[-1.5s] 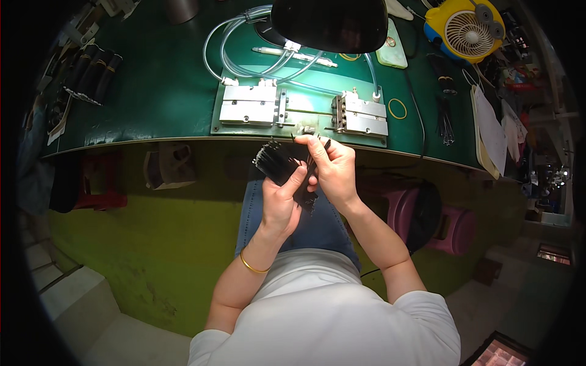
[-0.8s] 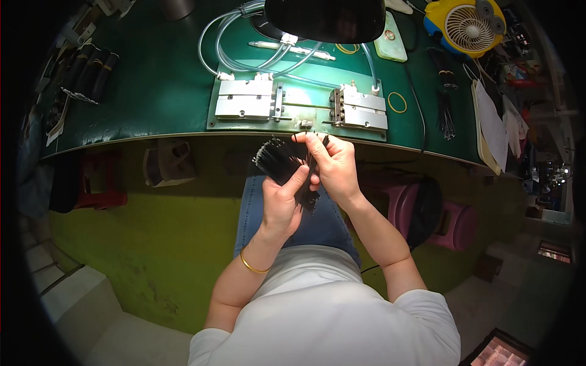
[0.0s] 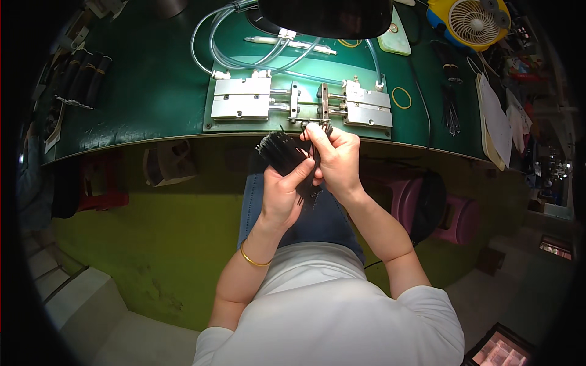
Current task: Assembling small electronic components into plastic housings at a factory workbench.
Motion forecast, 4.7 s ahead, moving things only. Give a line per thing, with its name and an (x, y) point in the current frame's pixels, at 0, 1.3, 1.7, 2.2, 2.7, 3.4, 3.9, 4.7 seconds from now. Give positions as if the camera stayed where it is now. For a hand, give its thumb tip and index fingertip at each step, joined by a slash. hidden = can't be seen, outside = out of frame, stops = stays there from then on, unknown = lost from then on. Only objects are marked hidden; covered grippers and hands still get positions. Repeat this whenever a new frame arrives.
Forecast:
bunch of black wires: (288, 162) (286, 163) (287, 161) (288, 162) (287, 161) (280, 163) (268, 195) hidden
small handful of black wires: (327, 133) (324, 138) (327, 136) (325, 136) (326, 136) (321, 143) (442, 112) hidden
left hand: (310, 160)/(310, 155) (309, 162)/(309, 156) (309, 160)/(308, 156) (310, 161)/(309, 155) (310, 162)/(307, 159) (301, 165)/(299, 161) (274, 189)/(275, 187) (225, 178)/(227, 188)
right hand: (311, 126)/(303, 140) (307, 129)/(299, 144) (311, 126)/(300, 138) (308, 129)/(301, 142) (309, 128)/(300, 139) (302, 133)/(291, 142) (449, 86)/(437, 96) (435, 69)/(450, 58)

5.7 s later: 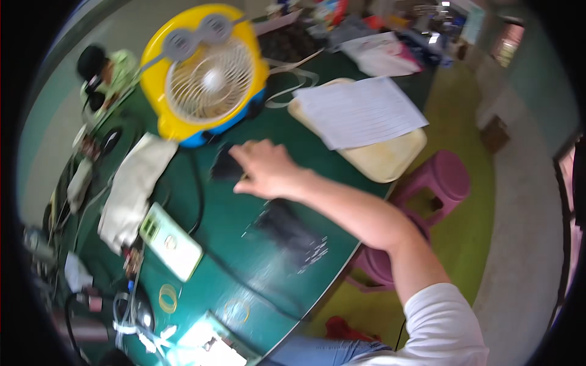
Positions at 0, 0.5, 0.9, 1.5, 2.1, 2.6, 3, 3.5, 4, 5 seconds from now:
rubber-banded bundle of black wires: (234, 164) (242, 168) (239, 160) (239, 158) (245, 157) (227, 172) (240, 162) (239, 175) stops
right hand: (246, 186)/(241, 145) (253, 185)/(245, 151) (250, 176)/(247, 135) (255, 172)/(247, 141) (261, 170)/(253, 138) (252, 172)/(240, 141) (251, 165)/(247, 135) (274, 139)/(274, 125) outside outside

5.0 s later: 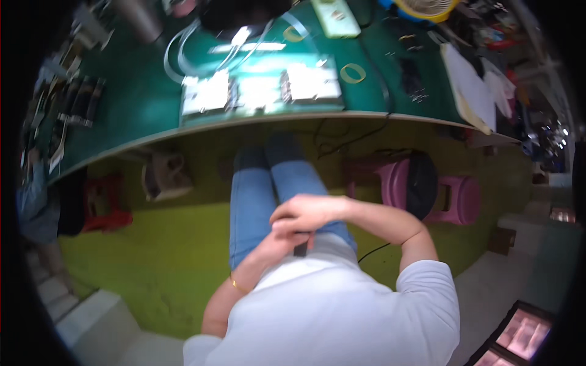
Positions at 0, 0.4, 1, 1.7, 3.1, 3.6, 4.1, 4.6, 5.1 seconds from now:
bunch of black wires: (300, 244) (279, 174) (261, 147) (255, 141) (250, 141) stops
left hand: (308, 236)/(311, 234) (292, 180)/(295, 179) (277, 150)/(280, 146) (269, 141)/(273, 137) stops
right hand: (277, 226)/(276, 221) (285, 163)/(288, 161) (270, 124)/(266, 133) (267, 111)/(263, 123) (261, 113)/(259, 126) (268, 111)/(261, 122) (265, 112)/(262, 124) (269, 111)/(263, 122) (265, 111)/(260, 125)

